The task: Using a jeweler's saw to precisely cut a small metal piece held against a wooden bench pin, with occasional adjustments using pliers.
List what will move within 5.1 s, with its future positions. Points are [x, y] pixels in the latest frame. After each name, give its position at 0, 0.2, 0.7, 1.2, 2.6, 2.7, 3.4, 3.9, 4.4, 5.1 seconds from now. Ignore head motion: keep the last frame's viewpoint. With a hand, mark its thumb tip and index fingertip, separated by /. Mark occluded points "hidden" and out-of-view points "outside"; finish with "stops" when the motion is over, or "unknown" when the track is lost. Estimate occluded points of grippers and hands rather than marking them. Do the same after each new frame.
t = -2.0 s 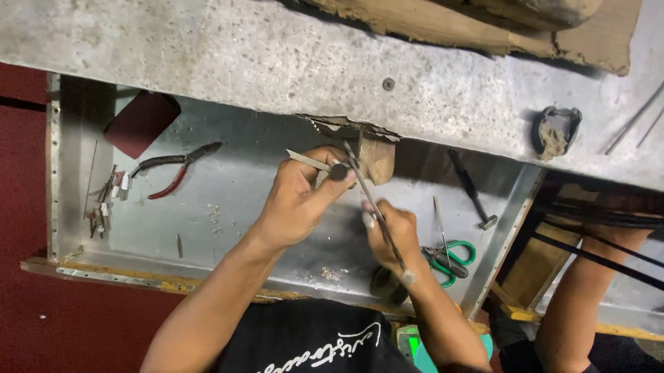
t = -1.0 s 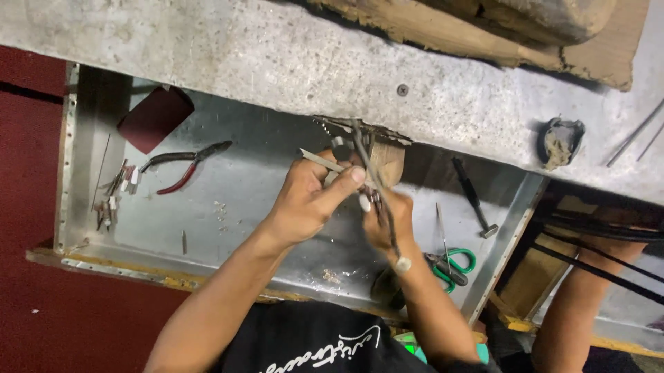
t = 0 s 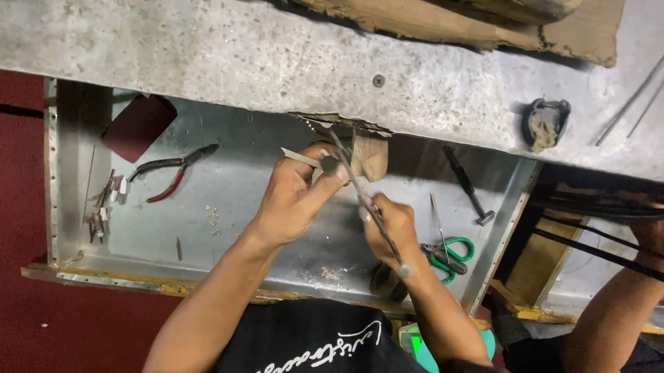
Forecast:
jeweler's saw: [367, 202] [358, 193] [373, 210] [366, 199] [357, 172] [360, 185] [365, 189] [397, 199] [523, 249] [588, 192]
small flat metal strip: [316, 164] [319, 167] [320, 165] [319, 163] [321, 168] [321, 168] [321, 169] [317, 173] [308, 190] [298, 191]
left hand: [347, 168]/[347, 180] [349, 166]/[350, 180] [349, 168]/[346, 179] [346, 168]/[346, 181] [354, 170]/[348, 189] [351, 170]/[347, 186] [355, 171]/[352, 184] [345, 177]/[341, 188] [333, 190]/[334, 198] [323, 193]/[325, 201]
right hand: [365, 203]/[372, 219] [360, 192]/[367, 211] [369, 207]/[374, 225] [363, 200]/[369, 217] [359, 184]/[369, 210] [360, 189]/[367, 209] [360, 192]/[365, 213] [363, 197]/[366, 218] [486, 229]/[467, 225] [512, 216]/[480, 226]

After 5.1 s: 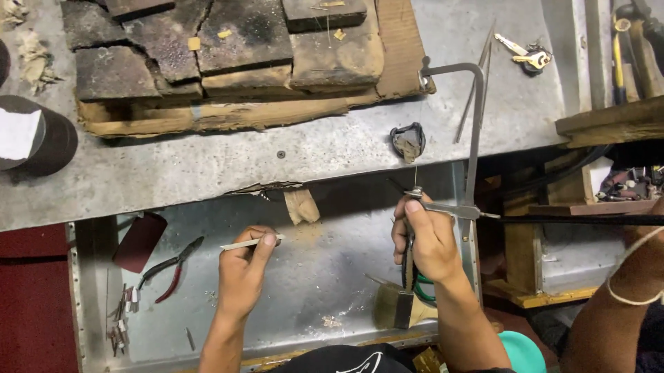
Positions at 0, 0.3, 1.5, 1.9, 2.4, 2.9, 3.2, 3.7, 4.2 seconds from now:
jeweler's saw: [451, 166] [445, 164] [391, 180] [348, 213] [333, 228] [320, 225] [324, 219] [328, 226] [330, 240]
small flat metal strip: [251, 242] [246, 243] [279, 251] [277, 241] [280, 235] stops
left hand: [270, 237]/[277, 244] [265, 237]/[272, 245] [276, 257]/[278, 242] [281, 246]/[288, 243] [282, 234]/[287, 236] stops
right hand: [412, 203]/[398, 219] [407, 202]/[395, 218] [316, 242]/[317, 253] [328, 241]/[319, 241] [318, 239]/[311, 240] [307, 236]/[316, 244] [298, 234]/[307, 242] [309, 236]/[315, 241] [320, 242]/[322, 250]

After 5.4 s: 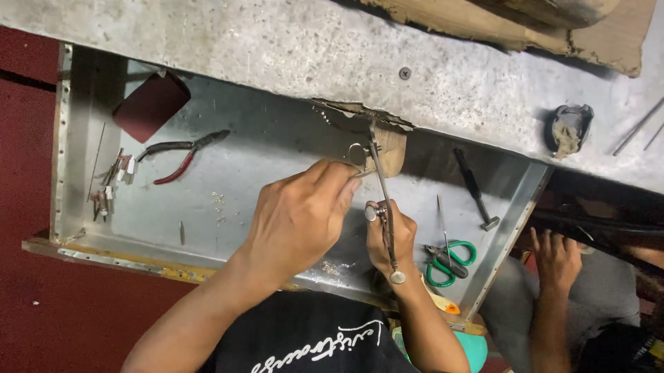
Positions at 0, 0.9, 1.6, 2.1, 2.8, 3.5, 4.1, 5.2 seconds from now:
jeweler's saw: [385, 205] [387, 191] [392, 181] [379, 191] [387, 183] [387, 197] [389, 204] [394, 201]
left hand: [358, 184]/[352, 183] [353, 162]/[362, 187] [355, 162]/[360, 188] [357, 163]/[363, 187] [359, 159]/[359, 188] [358, 164]/[355, 190] [353, 177]/[348, 183] [351, 176]/[344, 183]
right hand: [376, 205]/[373, 217] [367, 195]/[365, 207] [365, 183]/[369, 202] [363, 183]/[367, 202] [360, 178]/[367, 195] [362, 188]/[366, 210] [364, 202]/[363, 225] [366, 195]/[373, 213]

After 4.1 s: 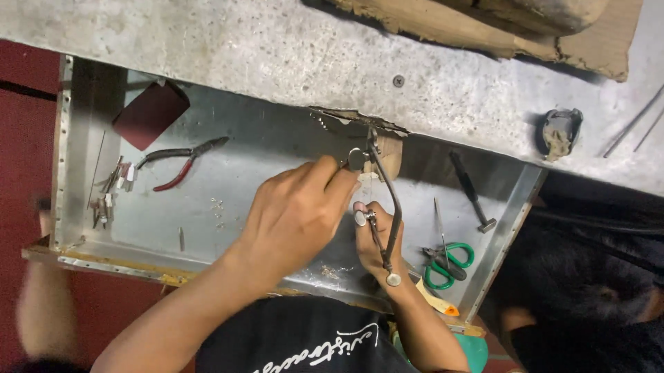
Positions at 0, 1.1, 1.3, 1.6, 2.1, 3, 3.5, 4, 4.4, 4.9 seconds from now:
jeweler's saw: [386, 207] [391, 205] [402, 189] [393, 195] [398, 192] [396, 196] [403, 199] [394, 198] [394, 197] [401, 196]
small flat metal strip: [358, 178] [351, 178] [358, 178] [354, 177] [338, 175] [337, 170] [337, 174] [349, 181] [346, 176] [348, 175]
left hand: [349, 182]/[345, 187] [347, 180]/[341, 188] [346, 180]/[340, 190] [354, 189]/[346, 161] [357, 166]/[355, 193] [355, 166]/[351, 186] [353, 168]/[352, 182] [356, 176]/[341, 193] [358, 172]/[333, 195] [351, 168]/[354, 187]
right hand: [362, 206]/[361, 229] [363, 199]/[371, 217] [361, 188]/[371, 213] [360, 198]/[367, 219] [362, 196]/[358, 219] [362, 194]/[362, 216] [361, 192]/[361, 216] [362, 195]/[370, 214] [360, 195]/[367, 213] [360, 185]/[369, 211]

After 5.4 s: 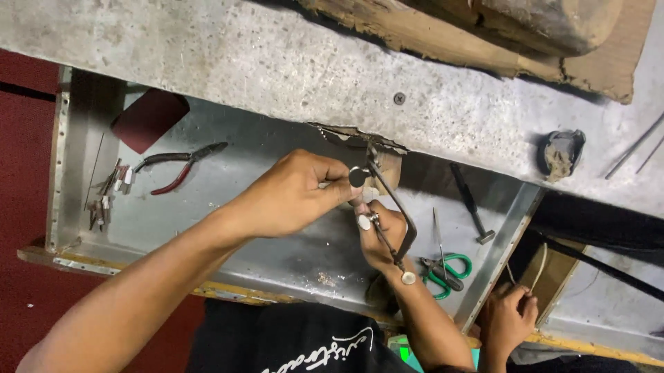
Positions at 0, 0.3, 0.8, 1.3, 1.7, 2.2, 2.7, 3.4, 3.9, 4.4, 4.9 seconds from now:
jeweler's saw: [394, 212] [389, 205] [393, 214] [388, 203] [387, 203] [372, 206] [380, 211] [370, 198] [365, 207] [375, 208] [387, 221]
left hand: [354, 183]/[348, 203] [354, 181]/[344, 205] [358, 180]/[356, 204] [362, 176]/[359, 202] [362, 177]/[352, 205] [360, 176]/[355, 201] [365, 178]/[358, 200] [363, 178]/[361, 199] [357, 180]/[350, 203] [365, 179]/[357, 201] [360, 178]/[349, 204]
right hand: [364, 201]/[366, 222] [362, 197]/[362, 210] [364, 200]/[369, 224] [354, 189]/[373, 220] [352, 190]/[364, 213] [362, 194]/[374, 216] [368, 200]/[375, 221] [362, 189]/[378, 211] [364, 192]/[378, 211] [368, 201]/[381, 217] [379, 208]/[390, 230]

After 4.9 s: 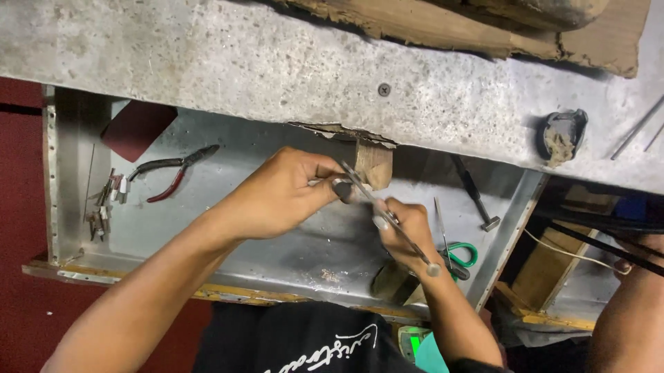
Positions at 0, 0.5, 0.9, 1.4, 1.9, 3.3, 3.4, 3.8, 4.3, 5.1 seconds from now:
jeweler's saw: [386, 216] [384, 214] [384, 217] [367, 203] [348, 208] [377, 219] [376, 219] [366, 188] [378, 181] [378, 178]
small flat metal strip: [338, 184] [340, 185] [339, 187] [340, 186] [345, 181] [327, 174] stops
left hand: [351, 177]/[342, 205] [354, 176]/[352, 201] [352, 179]/[354, 197] [340, 183]/[333, 206] [356, 179]/[350, 200] [345, 183]/[348, 186] [346, 182]/[349, 188] [344, 177]/[347, 195] stops
right hand: [377, 203]/[390, 225] [375, 197]/[385, 221] [375, 201]/[384, 222] [362, 190]/[377, 213] [358, 191]/[375, 205] [363, 220]/[368, 241] [363, 220]/[369, 241] [361, 197]/[370, 217] [358, 191]/[369, 212] [360, 190]/[365, 213]

